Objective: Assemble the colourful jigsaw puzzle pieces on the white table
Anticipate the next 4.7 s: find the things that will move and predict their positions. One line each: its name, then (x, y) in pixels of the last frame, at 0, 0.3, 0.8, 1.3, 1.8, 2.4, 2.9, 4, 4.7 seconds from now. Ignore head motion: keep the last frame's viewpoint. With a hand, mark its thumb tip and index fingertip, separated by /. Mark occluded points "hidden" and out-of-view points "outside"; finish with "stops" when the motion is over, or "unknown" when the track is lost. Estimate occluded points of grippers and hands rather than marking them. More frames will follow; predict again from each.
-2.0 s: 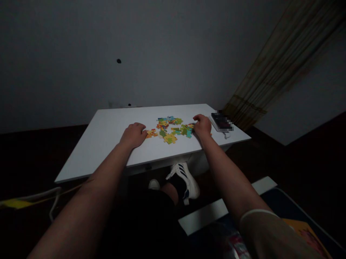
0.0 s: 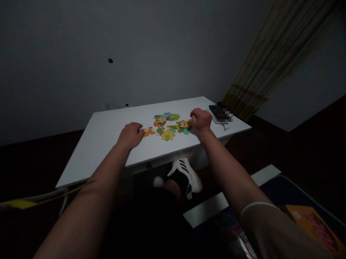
orange jigsaw section: (149, 132) (149, 132) (149, 132) (140, 137) stops
yellow patterned jigsaw piece: (185, 124) (181, 124) (180, 122) (179, 123) (183, 120) (188, 118) (186, 117) (152, 132) (147, 134)
left hand: (143, 129)/(143, 127) (143, 129)/(143, 127) (143, 129)/(143, 127) (136, 134)/(140, 129) (141, 133)/(139, 130) (141, 134)/(140, 130) (139, 135)/(140, 130) stops
right hand: (193, 117)/(188, 118) (184, 125)/(180, 122) (183, 123)/(180, 120) (183, 124)/(179, 120) (186, 119)/(185, 114) (188, 115)/(191, 116) (187, 115)/(188, 117) (152, 133)/(151, 127) (148, 136)/(144, 136)

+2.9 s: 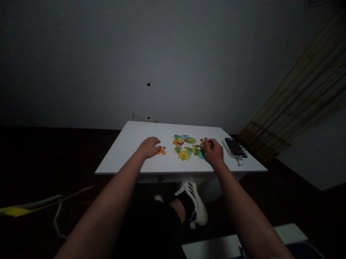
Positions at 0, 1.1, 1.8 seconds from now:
yellow patterned jigsaw piece: (204, 142) (171, 148) (167, 149)
right hand: (205, 141)/(205, 143) (172, 149)/(171, 143) (168, 150)/(164, 149)

